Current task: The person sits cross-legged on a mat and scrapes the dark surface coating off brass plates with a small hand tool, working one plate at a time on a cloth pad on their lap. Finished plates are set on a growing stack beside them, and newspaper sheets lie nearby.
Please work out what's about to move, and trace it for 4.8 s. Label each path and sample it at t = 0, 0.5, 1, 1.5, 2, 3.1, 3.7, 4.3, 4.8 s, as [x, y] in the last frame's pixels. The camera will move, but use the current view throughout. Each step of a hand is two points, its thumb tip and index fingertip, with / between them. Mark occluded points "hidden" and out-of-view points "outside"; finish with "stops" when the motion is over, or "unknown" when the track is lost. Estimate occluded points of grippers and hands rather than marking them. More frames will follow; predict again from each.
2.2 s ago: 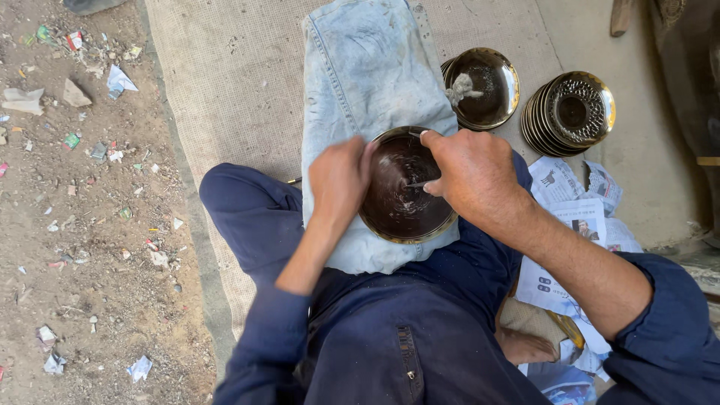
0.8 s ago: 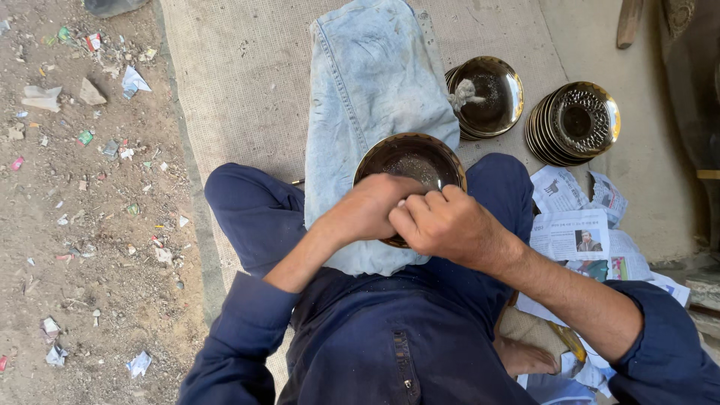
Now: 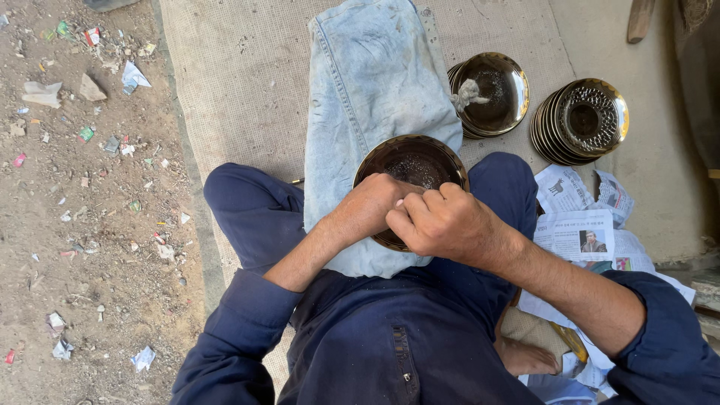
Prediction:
metal divider scraping tool: hidden [419, 189] [419, 192] [413, 196] [420, 193] [419, 198] [417, 200] [393, 166] [415, 195]
dark-coated brass plate: [411, 185] [401, 195] stops
left hand: [409, 208]/[418, 205] [372, 187]/[352, 164] [365, 184]/[353, 173] [374, 157]/[363, 164] [359, 204]/[352, 221] [390, 150]/[374, 155] [392, 145]/[377, 148] [356, 189]/[348, 204] [359, 219]/[352, 237]
right hand: [407, 204]/[422, 220] [430, 168]/[420, 157] [413, 159]/[426, 157] [423, 205]/[388, 158] [424, 204]/[408, 148] [424, 205]/[411, 151] [425, 204]/[415, 155] [416, 186]/[384, 163] [420, 200]/[405, 150]

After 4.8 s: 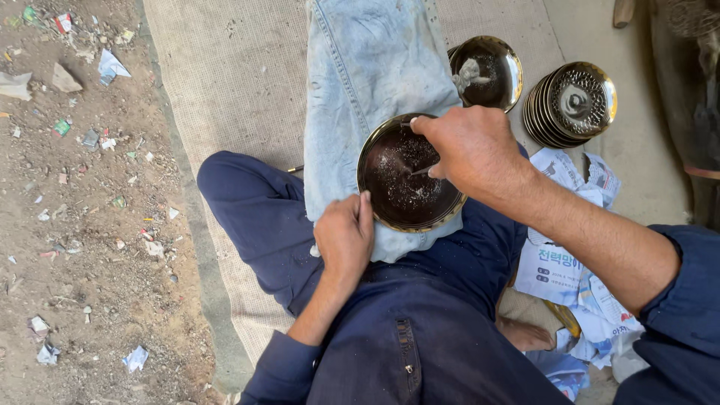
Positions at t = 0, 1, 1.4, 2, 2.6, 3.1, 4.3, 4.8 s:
metal divider scraping tool: [425, 169] [427, 169] [426, 173] [426, 178] [439, 195] [511, 197] [519, 202] [523, 206]
dark-coated brass plate: [412, 173] [414, 173] [411, 175] [411, 177] [413, 180] [253, 82] [266, 88] [266, 88]
dark-coated brass plate: [486, 75] [486, 75] [486, 75] [486, 75] [486, 75] [486, 75] [486, 75] [529, 90]
left hand: [369, 196]/[361, 214] [370, 187]/[363, 207] [401, 121]/[382, 124] [381, 137]/[358, 144] [367, 181]/[355, 199] [260, 96]/[273, 110] [482, 66]/[467, 51] [544, 46]/[550, 32]
right hand: [431, 173]/[415, 124] [434, 175]/[421, 123] [433, 180]/[425, 129] [431, 186]/[433, 136] [451, 206]/[474, 158] [498, 201]/[509, 193] [516, 202]/[516, 197] [522, 206]/[521, 200]

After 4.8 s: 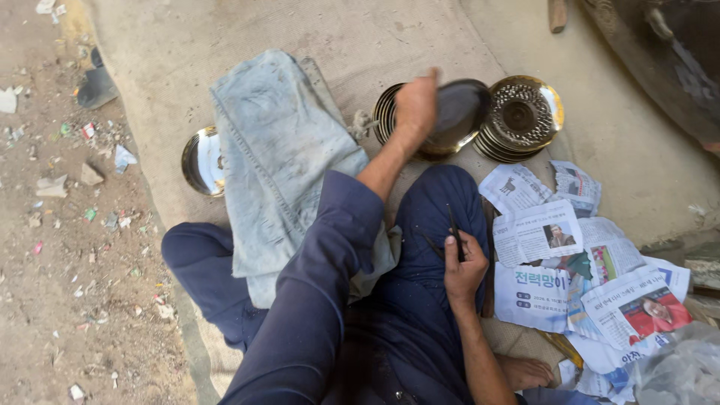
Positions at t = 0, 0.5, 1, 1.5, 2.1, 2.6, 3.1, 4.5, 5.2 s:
metal divider scraping tool: [454, 236] [448, 223] [325, 233] [308, 232] [304, 232] [290, 214] [294, 215] [290, 227] [294, 228]
dark-coated brass plate: [452, 116] [340, 204] [331, 212] [330, 212] [327, 212] [319, 216] [314, 221] [308, 227] [307, 230]
left hand: [433, 79]/[436, 65] [266, 174]/[258, 172] [309, 229]/[253, 184] [304, 229]/[250, 185] [302, 230]/[248, 186] [269, 176]/[264, 181] [252, 231]/[249, 246] [257, 195]/[249, 201] [267, 187]/[259, 189]
right hand: [451, 237]/[452, 230] [451, 230]/[445, 230] [328, 244]/[312, 194] [315, 247]/[296, 198] [312, 246]/[292, 198] [299, 221]/[266, 180] [300, 225]/[277, 177] [295, 233]/[278, 186] [298, 235]/[282, 186]

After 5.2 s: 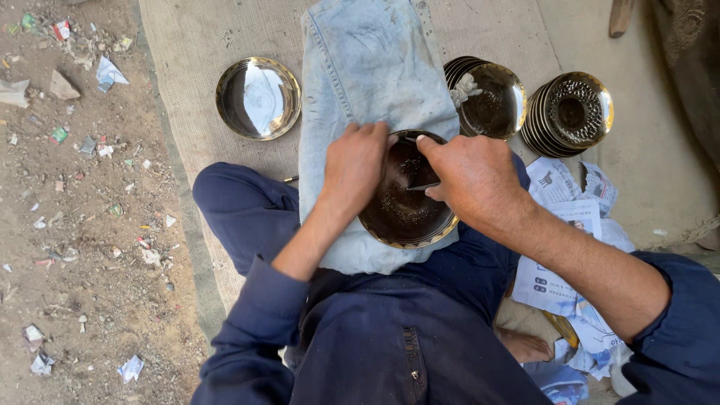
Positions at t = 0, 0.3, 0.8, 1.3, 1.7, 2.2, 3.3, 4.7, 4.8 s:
metal divider scraping tool: [426, 186] [430, 184] [427, 187] [426, 187] [432, 192] [509, 224] [529, 228] [501, 220] [482, 213]
dark-coated brass plate: [409, 189] [410, 189] [409, 189] [409, 189] [410, 191] [260, 105] [254, 99] stops
dark-coated brass plate: [491, 101] [491, 101] [491, 101] [491, 101] [491, 101] [491, 101] [502, 107] [429, 185] [425, 184]
left hand: [393, 137]/[380, 138] [362, 175]/[350, 187] [389, 139]/[377, 143] [394, 139]/[377, 140] [362, 192]/[353, 208] [233, 137]/[249, 160] [498, 144]/[497, 144] [414, 210]/[389, 167] [422, 208]/[387, 153]
right hand: [429, 194]/[422, 139] [430, 194]/[423, 138] [430, 194]/[421, 143] [429, 197]/[424, 146] [435, 199]/[435, 145] [494, 222]/[508, 211] [512, 228]/[528, 216] [490, 230]/[525, 185] [480, 225]/[509, 174]

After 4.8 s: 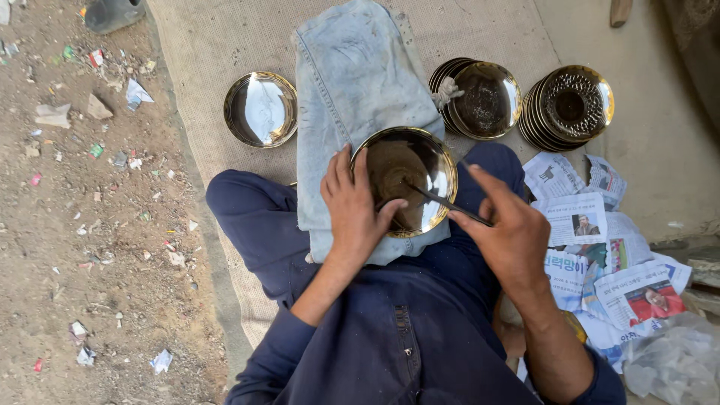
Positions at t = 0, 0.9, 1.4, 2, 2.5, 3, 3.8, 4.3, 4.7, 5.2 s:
metal divider scraping tool: [456, 206] [413, 190] [411, 191] [402, 177] [399, 183] [398, 190] [398, 190] [396, 194] stops
dark-coated brass plate: [404, 181] [398, 177] [398, 178] [391, 181] [389, 190] [387, 193] [387, 195] [385, 197] [383, 200] [379, 199]
left hand: [403, 204]/[365, 155] [393, 188]/[351, 140] [394, 189]/[352, 140] [366, 138]/[357, 142] [343, 191]/[337, 203] [350, 162]/[339, 172] [342, 201]/[335, 218] [352, 161]/[340, 170] [351, 164]/[338, 171] [334, 200]/[326, 215]
right hand: [455, 217]/[477, 169] [410, 204]/[411, 154] [410, 207]/[411, 160] [407, 186]/[390, 136] [402, 190]/[383, 143] [399, 197]/[388, 149] [402, 199]/[392, 149] [399, 202]/[392, 153] stops

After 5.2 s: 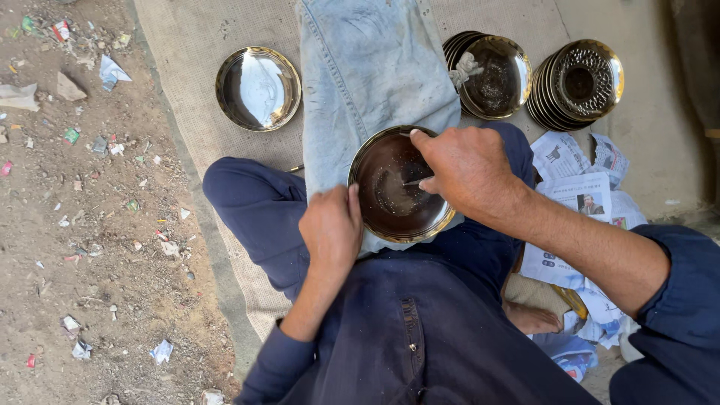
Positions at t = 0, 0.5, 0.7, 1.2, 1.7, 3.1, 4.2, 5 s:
metal divider scraping tool: [419, 181] [423, 183] [417, 184] [423, 186] [519, 202] [529, 204] [532, 190] [447, 172]
dark-coated brass plate: [403, 183] [406, 186] [401, 185] [405, 186] [327, 150] [259, 88] stops
dark-coated brass plate: [495, 77] [495, 77] [495, 77] [495, 77] [495, 77] [508, 78] [428, 158] [423, 159]
left hand: [356, 186]/[347, 201] [357, 182]/[347, 196] [356, 188]/[345, 204] [358, 184]/[348, 202] [271, 157]/[288, 173] [500, 114]/[490, 109] [425, 217]/[420, 202] [419, 171]/[376, 111]
right hand: [425, 189]/[417, 135] [425, 191]/[419, 135] [424, 192]/[419, 141] [426, 192]/[425, 138] [494, 205]/[515, 182] [517, 203]/[523, 191] [509, 194]/[534, 169] [442, 185]/[447, 130]

